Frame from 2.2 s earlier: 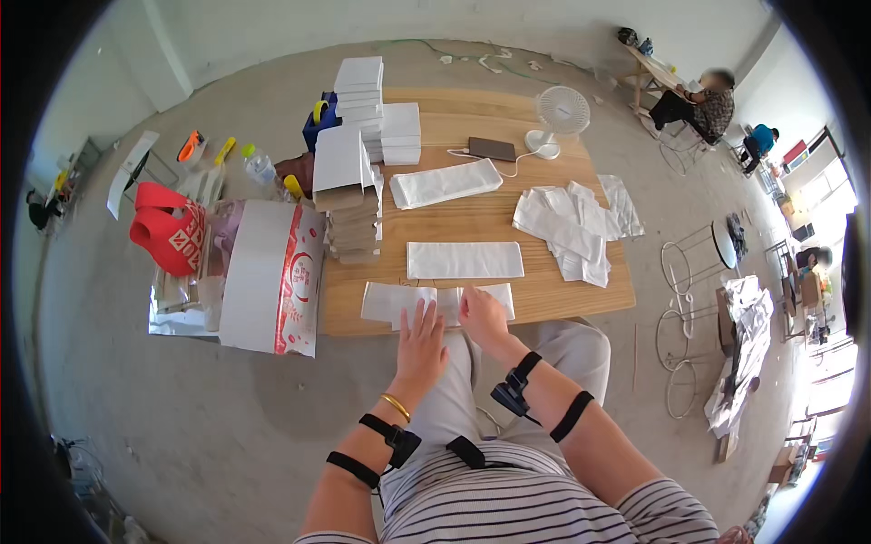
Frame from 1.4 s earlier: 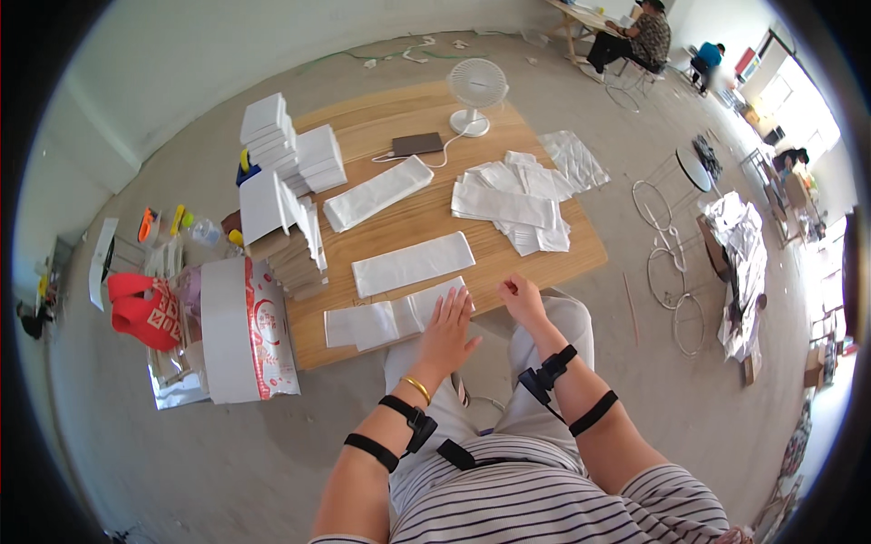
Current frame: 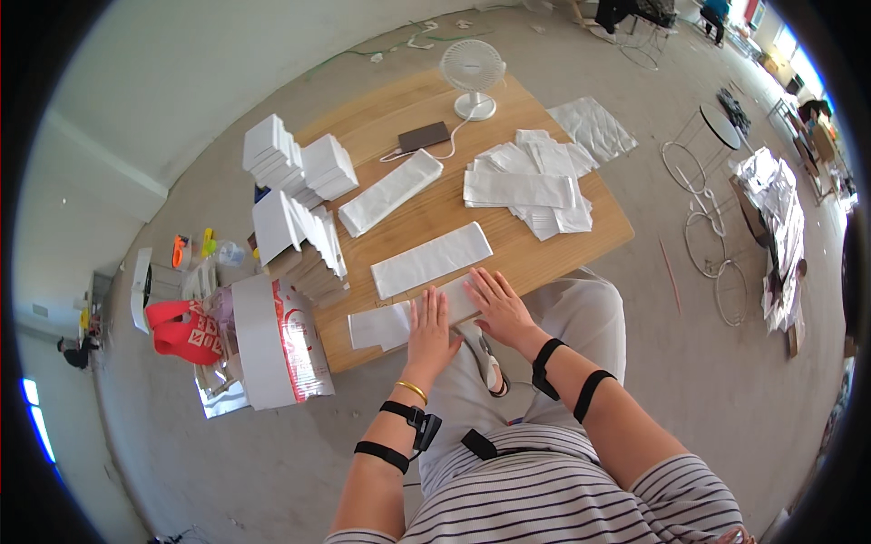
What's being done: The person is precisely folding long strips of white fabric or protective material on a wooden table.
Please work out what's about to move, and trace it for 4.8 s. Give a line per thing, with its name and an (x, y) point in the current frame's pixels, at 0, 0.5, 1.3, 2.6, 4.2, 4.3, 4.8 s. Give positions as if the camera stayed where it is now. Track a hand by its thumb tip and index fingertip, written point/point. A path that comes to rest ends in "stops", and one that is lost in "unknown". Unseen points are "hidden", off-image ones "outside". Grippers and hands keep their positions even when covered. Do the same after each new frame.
white fabric strip: (414, 316) (427, 306) (436, 300) (476, 287) (485, 283) stops
left hand: (460, 335)/(439, 293) (372, 331)/(355, 333) (406, 319)/(391, 308) (462, 344)/(447, 304) (485, 317)/(451, 285) (500, 313)/(466, 280) (491, 316)/(462, 282)
right hand: (476, 322)/(465, 283) (496, 313)/(490, 287) (474, 275)/(468, 282) (542, 261)/(550, 255) (499, 319)/(495, 271) (512, 312)/(514, 269) (516, 316)/(518, 280)

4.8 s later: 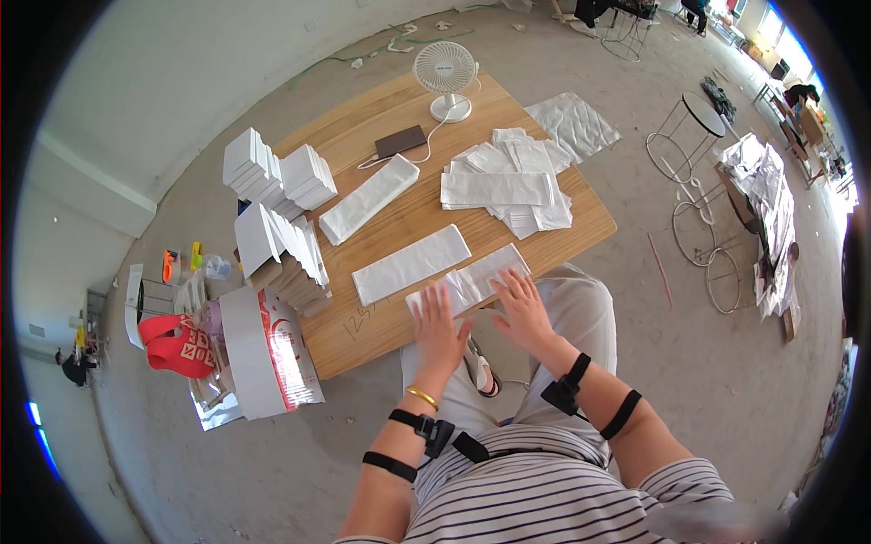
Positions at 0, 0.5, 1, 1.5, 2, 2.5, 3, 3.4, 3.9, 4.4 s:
white fabric strip: (411, 264) (411, 264) (411, 264) (410, 264) (410, 266) (413, 256) (391, 279) (392, 281) (393, 297) (407, 308)
left hand: (471, 319)/(439, 286) (451, 328)/(426, 292) (440, 296)/(425, 265) (443, 291)/(424, 265) (443, 291)/(416, 265) (419, 293)/(392, 259) (391, 332)/(370, 303) (414, 332)/(405, 301) (397, 342)/(350, 316) (430, 335)/(400, 304)
right hand: (496, 317)/(496, 281) (449, 321)/(444, 283) (477, 304)/(478, 278) (480, 300)/(479, 278) (481, 300)/(479, 279) (447, 292)/(441, 266) (426, 308)/(419, 281) (411, 313)/(401, 288) (403, 334)/(391, 294) (407, 332)/(406, 298)

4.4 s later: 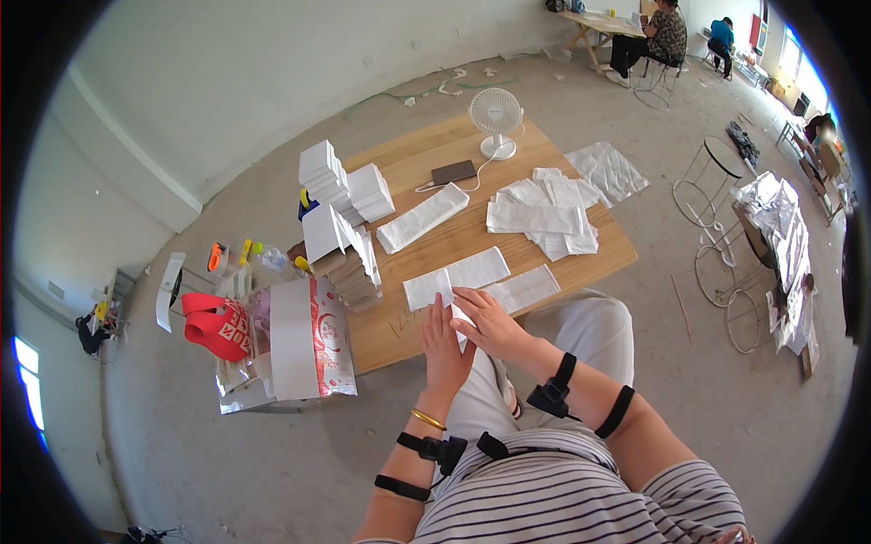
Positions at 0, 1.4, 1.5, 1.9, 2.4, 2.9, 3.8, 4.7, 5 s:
white fabric strip: (453, 307) (443, 321) (444, 320) (446, 322) (470, 314) (469, 314) (448, 325) stops
left hand: (470, 336)/(448, 302) (413, 354)/(412, 345) (415, 354)/(414, 345) (411, 360)/(411, 353) (494, 338)/(482, 307) (496, 334)/(481, 298) (416, 354)/(398, 342) (471, 346)/(458, 323) (472, 350)/(460, 325)
right hand: (452, 324)/(454, 299) (495, 317)/(495, 306) (497, 318)/(496, 307) (506, 316)/(505, 309) (554, 287)/(562, 282) (548, 288)/(553, 288) (468, 324)/(477, 321) (508, 304)/(516, 305) (498, 295)/(501, 298)

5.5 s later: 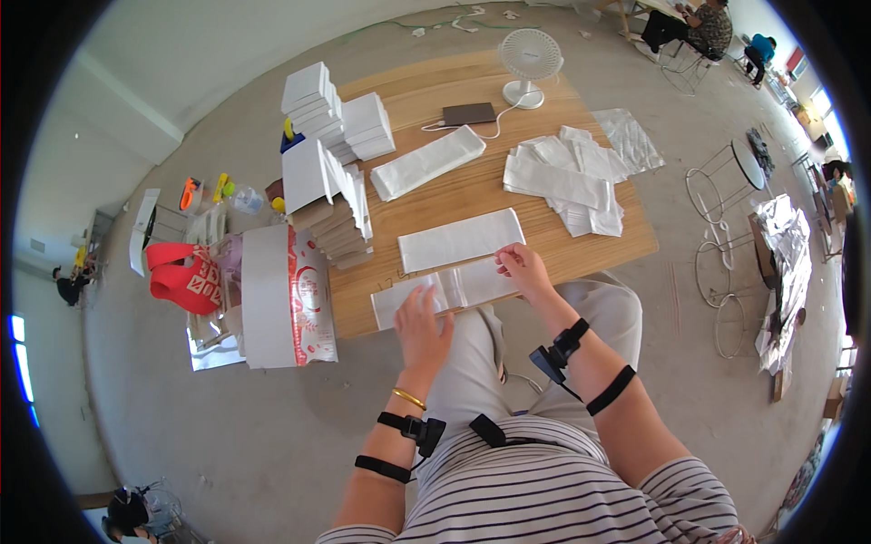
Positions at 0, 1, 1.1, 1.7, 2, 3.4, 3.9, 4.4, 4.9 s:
white fabric strip: (446, 290) (466, 280) (477, 279) (494, 275) (502, 271) (521, 270) (520, 269) (513, 269) (509, 269)
left hand: (448, 317)/(431, 291) (427, 284)/(420, 275) (425, 295)/(412, 281) (480, 319)/(458, 280) (479, 321)/(463, 279) (508, 307)/(479, 262) (521, 305)/(500, 258) (480, 313)/(461, 274) (475, 321)/(464, 283)
right hand: (502, 254)/(498, 255) (501, 270)/(490, 268) (521, 267)/(508, 266) (544, 263)/(530, 267) (577, 253)/(577, 249) (509, 304)/(514, 255) (539, 299)/(543, 269) (500, 304)/(500, 269) (494, 304)/(499, 266)

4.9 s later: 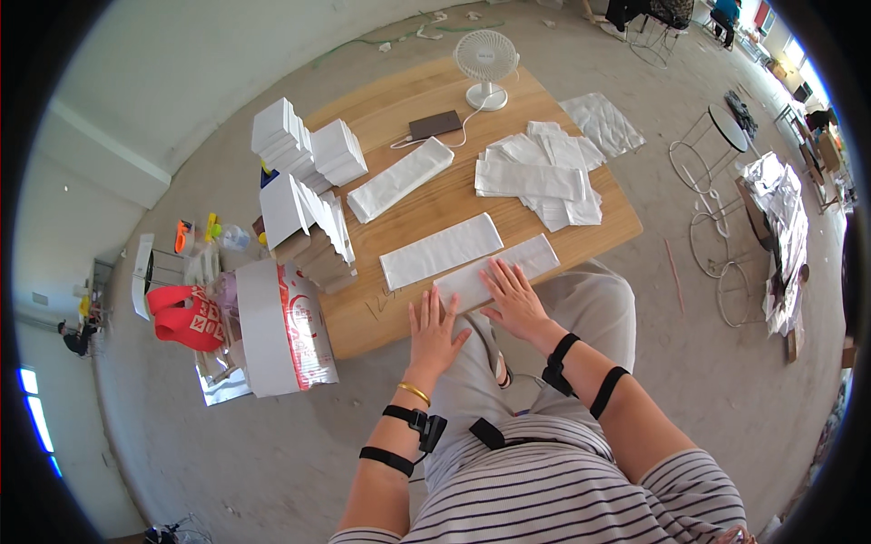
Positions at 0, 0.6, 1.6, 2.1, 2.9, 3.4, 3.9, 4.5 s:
white fabric strip: (440, 250) (440, 250) (435, 249) (441, 246) (370, 258) (401, 273) (439, 330) (428, 332)
left hand: (467, 328)/(451, 293) (469, 282)/(454, 251) (454, 277)/(437, 247) (457, 276)/(441, 247) (346, 251)/(326, 240) (388, 284)/(367, 256) (405, 302)/(406, 295) (401, 315)/(400, 321)
right hand: (483, 309)/(483, 272) (502, 290)/(505, 262) (465, 269)/(469, 241) (467, 267)/(466, 240) (440, 258)/(451, 259) (415, 257)/(414, 256) (427, 290)/(430, 285) (448, 276)/(446, 275)

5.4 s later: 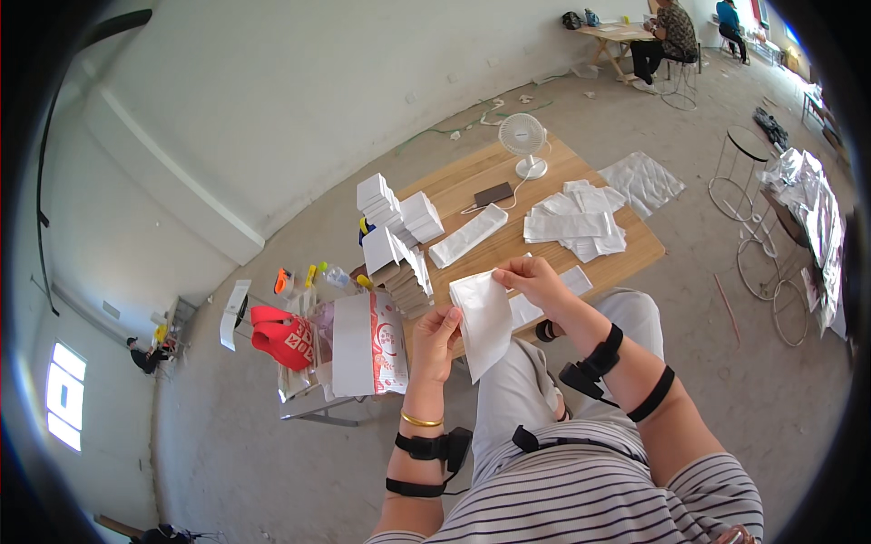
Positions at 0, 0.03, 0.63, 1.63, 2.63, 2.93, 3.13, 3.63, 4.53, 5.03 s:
white fabric strip: (483, 320) (484, 319) (487, 341) (493, 353) (485, 336) (484, 338) (483, 337) (480, 335) (495, 329) (477, 336)
left hand: (454, 309)/(460, 309) (454, 309)/(460, 310) (456, 337)/(456, 339) (449, 356)/(450, 358) (455, 364)/(435, 356) (500, 371)/(487, 343) (490, 372)/(481, 342) (485, 371)/(478, 340) (557, 326)/(538, 292) (526, 346)/(502, 318)
right hand: (494, 273)/(492, 279) (494, 273)/(493, 279) (526, 319)/(528, 328) (548, 338)/(538, 326) (550, 300)/(553, 294) (547, 302)/(551, 300) (546, 305)/(552, 305) (550, 300)/(558, 297) (583, 283)/(587, 278) (515, 319)/(516, 311)

